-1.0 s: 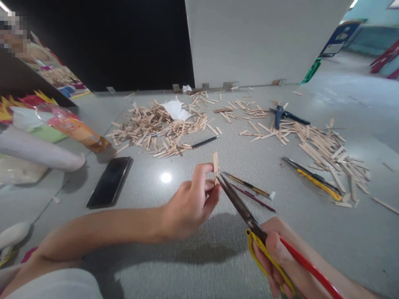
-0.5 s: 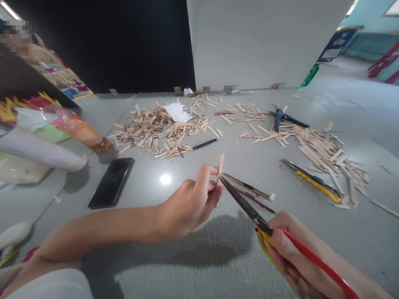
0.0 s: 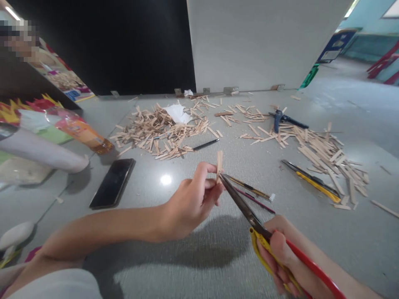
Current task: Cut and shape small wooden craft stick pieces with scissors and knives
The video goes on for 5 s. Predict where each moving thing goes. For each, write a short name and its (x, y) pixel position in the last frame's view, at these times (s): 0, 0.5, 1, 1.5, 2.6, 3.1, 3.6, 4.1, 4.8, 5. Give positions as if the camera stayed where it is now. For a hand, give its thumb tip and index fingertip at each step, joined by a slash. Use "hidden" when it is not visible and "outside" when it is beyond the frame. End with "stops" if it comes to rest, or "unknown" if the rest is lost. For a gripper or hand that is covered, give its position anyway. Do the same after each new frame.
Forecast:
scissors with red and yellow handles: (262, 231) (257, 231) (261, 231) (275, 218) (266, 220) (264, 222) (269, 219) (282, 214) (263, 226) (263, 227)
small wooden craft stick piece: (219, 165) (218, 167) (221, 166) (225, 168) (225, 164) (227, 164) (229, 167) (226, 166) (221, 162) (221, 162)
left hand: (221, 183)/(219, 180) (218, 187)/(224, 173) (220, 187)/(224, 176) (216, 178)/(226, 178) (222, 181)/(223, 175) (218, 182)/(224, 176) (213, 176)/(224, 173) (216, 172)/(222, 175) (223, 182)/(220, 178) (223, 183)/(219, 177)
right hand: (268, 232)/(261, 255) (255, 228)/(264, 263) (251, 231)/(276, 266) (273, 201)/(299, 259) (271, 209)/(275, 252) (263, 218)/(276, 255) (268, 209)/(289, 262) (288, 215)/(302, 258) (275, 229)/(265, 257) (274, 230)/(266, 261)

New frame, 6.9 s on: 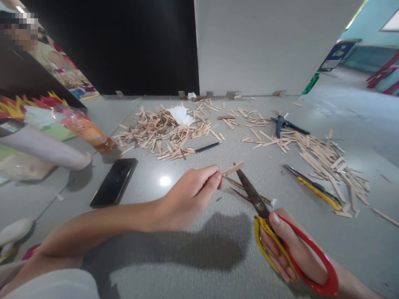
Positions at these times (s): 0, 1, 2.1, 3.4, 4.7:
scissors with red and yellow handles: (267, 216) (267, 227) (268, 231) (273, 217) (263, 231)
small wooden craft stick piece: (233, 169) (233, 170) (234, 183) (229, 167) (227, 164)
left hand: (221, 173)/(216, 193) (218, 173)/(222, 192) (212, 184)/(206, 203) (214, 171)/(214, 191) (223, 178)/(221, 177)
right hand: (263, 209)/(272, 253) (279, 229)/(275, 269) (273, 219)/(285, 269) (285, 210)/(284, 258) (277, 236)/(269, 273)

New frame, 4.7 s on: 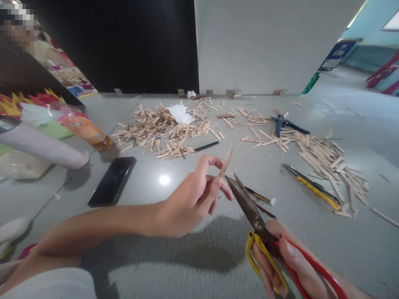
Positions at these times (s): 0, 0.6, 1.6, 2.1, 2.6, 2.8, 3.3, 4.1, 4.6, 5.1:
scissors with red and yellow handles: (262, 231) (265, 223) (256, 231) (256, 234) (255, 236) (254, 236) (254, 235) (263, 230) (273, 199) hidden
small wooden craft stick piece: (226, 163) (227, 161) (219, 164) (217, 168) (217, 172) (218, 174) (219, 174) (223, 170) (229, 168) (224, 167)
left hand: (222, 178)/(220, 176) (218, 178)/(229, 174) (227, 181)/(225, 171) (225, 189)/(225, 168) (223, 194)/(223, 168) (223, 195)/(225, 169) (223, 196)/(228, 172) (221, 187)/(228, 170) (219, 178)/(221, 188) (223, 176)/(221, 176)
right hand: (276, 236)/(268, 273) (281, 229)/(272, 260) (269, 253)/(254, 261) (268, 254)/(260, 273) unknown

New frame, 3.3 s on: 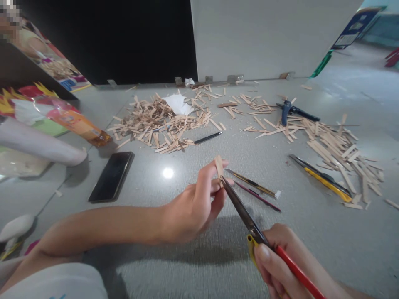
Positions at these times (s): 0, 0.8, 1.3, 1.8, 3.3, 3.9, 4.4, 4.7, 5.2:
scissors with red and yellow handles: (259, 238) (267, 228) (278, 193) hidden (310, 167) stops
small wooden craft stick piece: (219, 169) (223, 164) (231, 161) (225, 160) (226, 161) (228, 162) (226, 164) (227, 164) (217, 155)
slim purple craft knife: (258, 197) (258, 197) (258, 197) (258, 197) (243, 174) (237, 178) stops
left hand: (224, 191)/(229, 167) (221, 182)/(229, 164) (219, 172)/(221, 184) (224, 170)/(222, 169) (225, 168)/(222, 180) (219, 171)/(222, 180) (214, 175)/(217, 182) (216, 173)/(217, 182) (219, 166)/(218, 174)
right hand: (257, 240)/(271, 276) (258, 224)/(281, 279) (257, 186)/(284, 213) unknown

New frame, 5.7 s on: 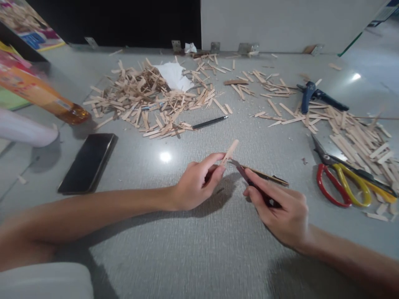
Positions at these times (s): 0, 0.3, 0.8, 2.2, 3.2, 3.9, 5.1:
left hand: (226, 168)/(229, 165) (225, 170)/(230, 167) (221, 171)/(227, 167) (235, 169)/(236, 163) (238, 165)/(238, 160) (236, 165)/(237, 158) (233, 162)/(239, 155)
right hand: (251, 187)/(240, 170) (249, 188)/(237, 171) (248, 189)/(233, 173) (248, 190)/(231, 174) (250, 185)/(236, 170) (248, 185)/(233, 170) (247, 178)/(231, 166)

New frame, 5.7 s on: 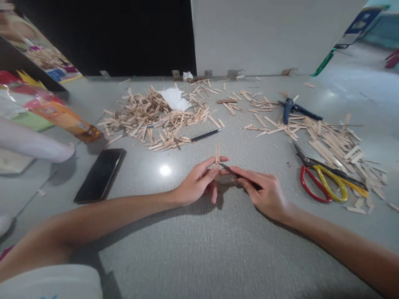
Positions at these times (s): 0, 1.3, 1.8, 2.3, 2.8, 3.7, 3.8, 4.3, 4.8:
small wooden craft stick piece: (217, 156) (219, 157) (232, 167) (238, 176) (238, 180) (223, 160) (223, 159) (219, 157) (223, 158)
slim purple craft knife: (239, 176) (244, 168) (249, 178) (239, 196) (237, 206) (250, 172) (250, 170) (242, 177) (237, 182)
left hand: (226, 166)/(231, 161) (220, 167)/(212, 176) (232, 178)/(229, 183) (238, 193)/(235, 199) (242, 202)/(243, 198) (230, 173)/(224, 174) (228, 172)/(223, 173) (222, 164)/(215, 180) (223, 167)/(219, 181)
right hand: (240, 179)/(226, 168) (244, 171)/(234, 161) (240, 178)/(236, 176) (242, 190)/(228, 186) (245, 195)/(229, 195) (240, 173)/(247, 184) (241, 174)/(242, 180) (244, 184)/(235, 163) (241, 190)/(232, 170)

